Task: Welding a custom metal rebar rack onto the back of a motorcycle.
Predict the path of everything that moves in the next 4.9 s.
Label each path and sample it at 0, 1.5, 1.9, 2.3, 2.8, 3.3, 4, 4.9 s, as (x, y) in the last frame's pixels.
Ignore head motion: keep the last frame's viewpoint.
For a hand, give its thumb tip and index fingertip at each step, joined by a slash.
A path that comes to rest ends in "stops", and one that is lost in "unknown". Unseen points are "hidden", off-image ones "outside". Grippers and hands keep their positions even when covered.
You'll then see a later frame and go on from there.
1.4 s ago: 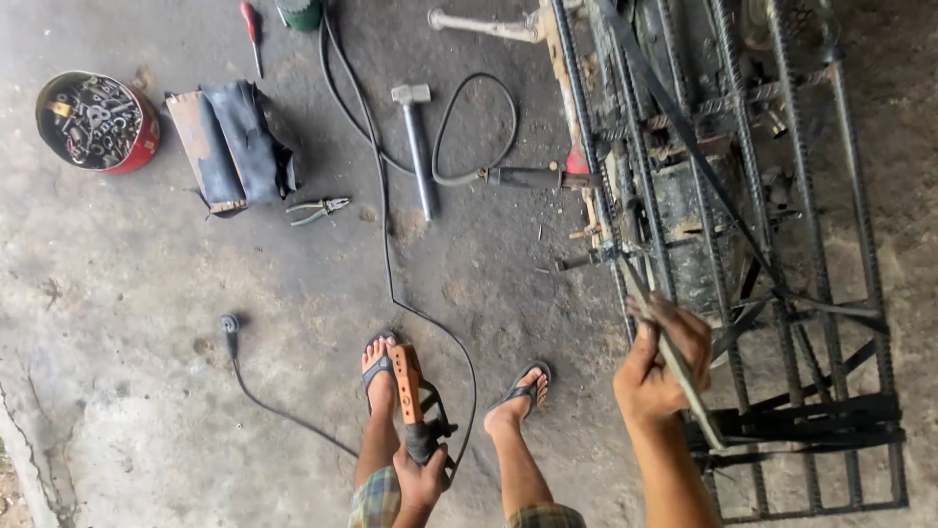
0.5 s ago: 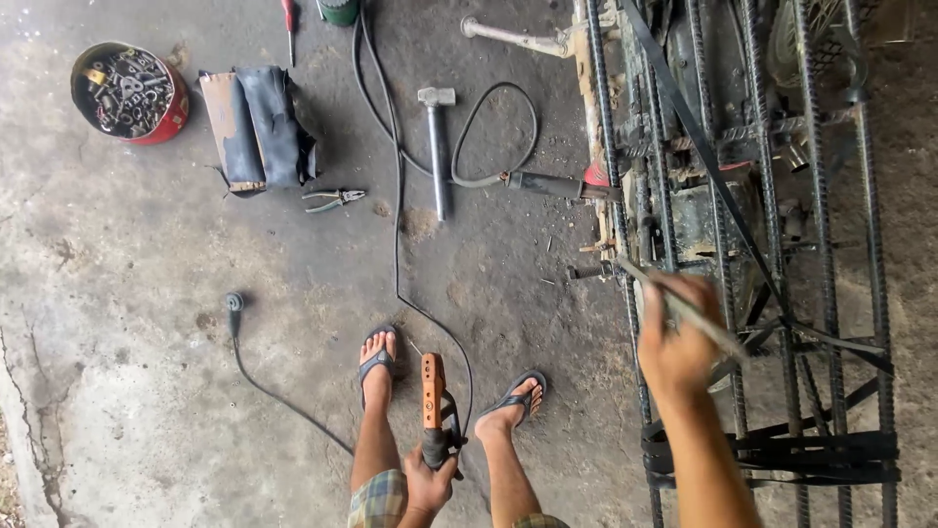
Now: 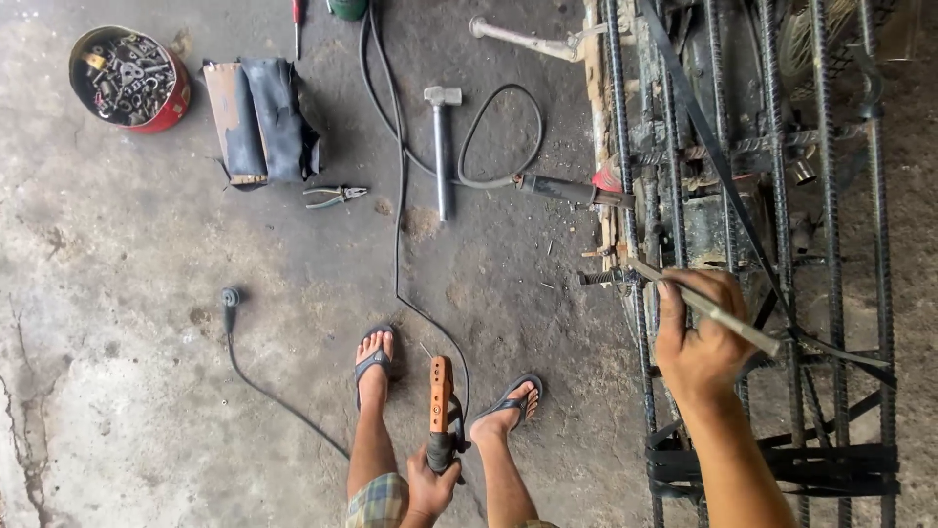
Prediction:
steel chisel: (705, 307) (665, 362) (663, 353) (691, 324) (732, 329) (672, 331) (672, 368) (598, 429)
right hand: (650, 278)/(659, 276) (628, 318)/(638, 309) (650, 324)/(662, 316) (642, 294)/(651, 280) (673, 284)/(679, 285) (635, 300)/(642, 284) (656, 339)/(669, 324) (595, 407)/(602, 398)

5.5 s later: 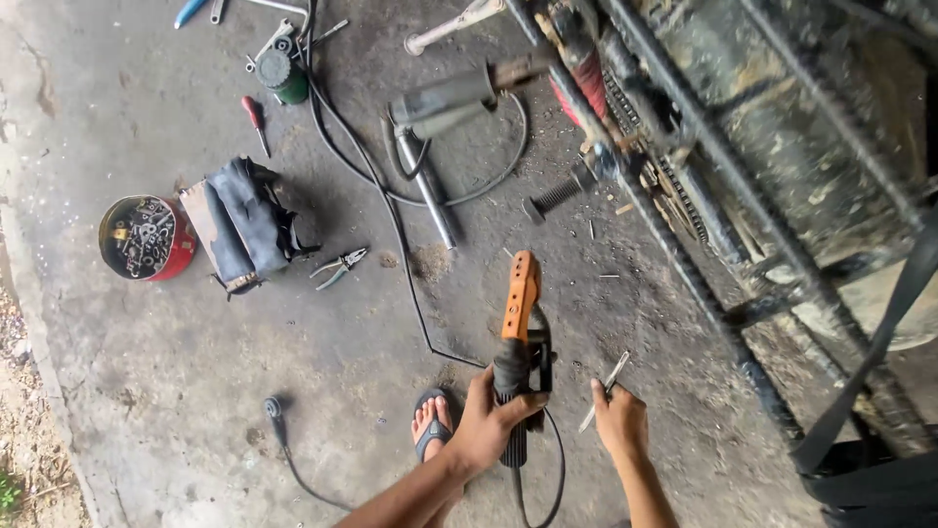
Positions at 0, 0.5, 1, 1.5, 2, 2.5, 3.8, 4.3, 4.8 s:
steel chisel: (605, 392) (607, 307) (585, 295) (563, 283) stops
orange and black electrode holder: (513, 352) (582, 455) (614, 448) (592, 383) (532, 367) (569, 352) (591, 349) (586, 346) (583, 348)
left hand: (543, 400)/(534, 383) (625, 499)/(602, 476) (633, 490)/(611, 461) (591, 401)/(558, 383) (564, 372)/(555, 358) (560, 360)/(538, 367) (596, 374)/(587, 352) (588, 368)/(579, 344) (591, 372)/(578, 350)
right hand: (593, 382)/(603, 400) (602, 313)/(610, 327) (563, 306)/(579, 302) (633, 434)/(589, 372) (555, 380)/(545, 336) (587, 392)/(616, 328) (574, 381)/(610, 311) (571, 376)/(609, 313) (567, 373)/(604, 312)

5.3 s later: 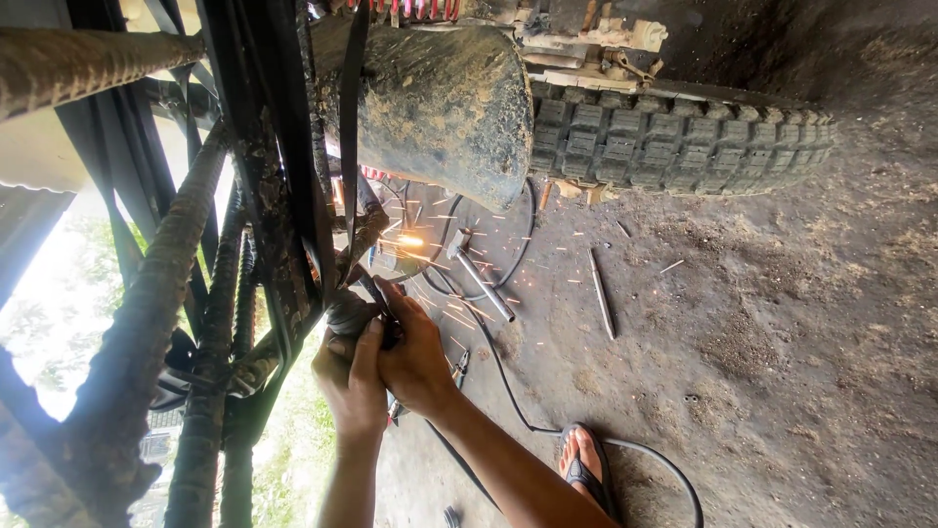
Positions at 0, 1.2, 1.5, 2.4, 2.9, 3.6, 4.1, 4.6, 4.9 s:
orange and black electrode holder: (353, 309) (342, 310) (341, 313) (336, 318) (335, 318) (336, 316) stops
left hand: (372, 325)/(374, 318) (368, 330)/(366, 316) (362, 331)/(364, 321) (356, 333)/(359, 328) (354, 333)/(356, 324) (361, 345)/(360, 325) (358, 334)/(359, 321) stops
right hand: (352, 340)/(371, 279) (352, 339)/(373, 279) (353, 338)/(367, 283) (344, 344)/(361, 282) (338, 349)/(366, 285) (332, 353)/(361, 288) (352, 341)/(366, 281) (341, 342)/(367, 284) (344, 345)/(366, 286)

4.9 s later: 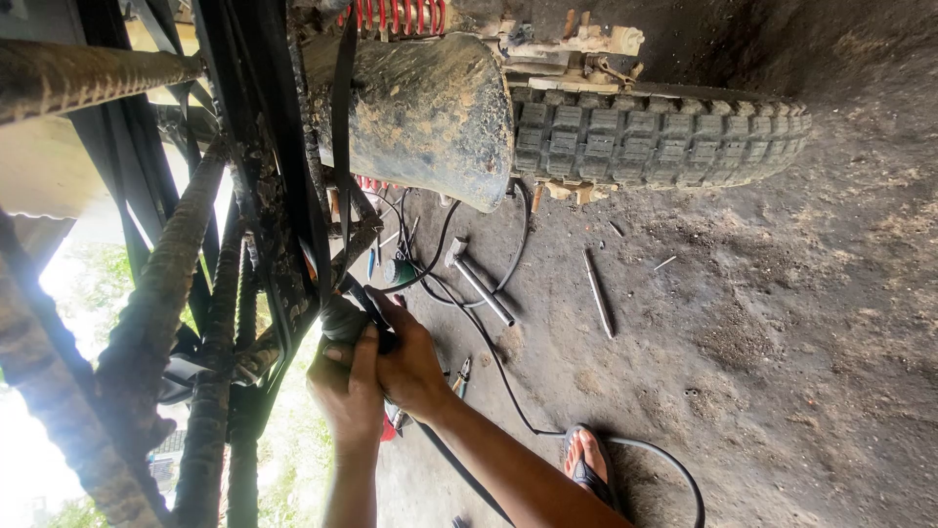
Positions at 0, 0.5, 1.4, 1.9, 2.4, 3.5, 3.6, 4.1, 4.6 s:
left hand: (366, 332)/(366, 332) (363, 340)/(363, 343) (362, 333)/(357, 321) (363, 330)/(362, 336) (360, 334)/(360, 334) (360, 337)/(356, 332) (359, 335)/(358, 332) (361, 337)/(363, 339) (365, 352)/(365, 336)
right hand: (350, 348)/(370, 291) (340, 352)/(359, 295) (346, 348)/(358, 293) (347, 346)/(359, 288) (344, 356)/(357, 291) (336, 362)/(350, 302) (338, 360)/(353, 299) (340, 366)/(352, 301) (333, 367)/(350, 304)

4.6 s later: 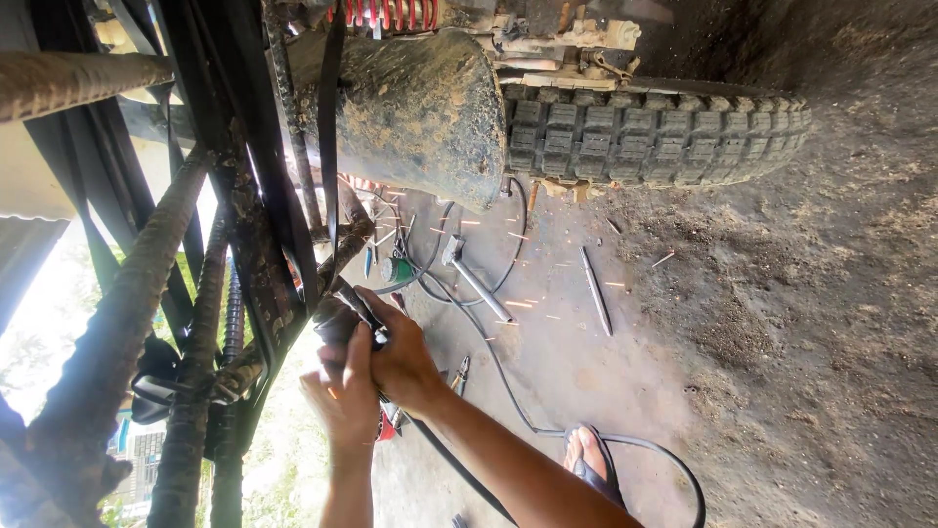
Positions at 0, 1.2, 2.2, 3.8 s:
orange and black electrode holder: (337, 317) (345, 322) (474, 315) (359, 349)
left hand: (363, 344)/(364, 327) (366, 332)/(362, 333) (428, 348)/(412, 353) outside
right hand: (332, 356)/(349, 295) (346, 354)/(357, 299) (461, 321)/(470, 339) unknown

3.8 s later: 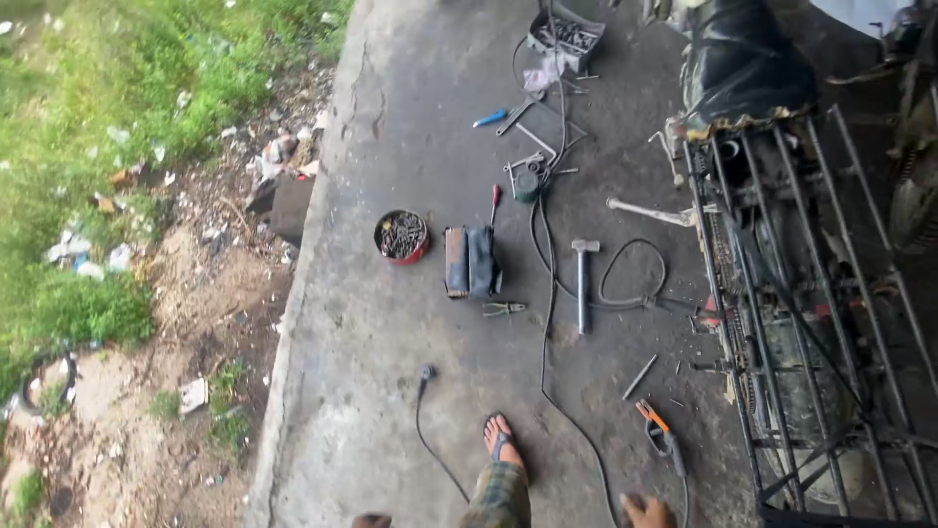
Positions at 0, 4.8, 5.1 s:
left hand: (403, 485)/(398, 484) outside outside

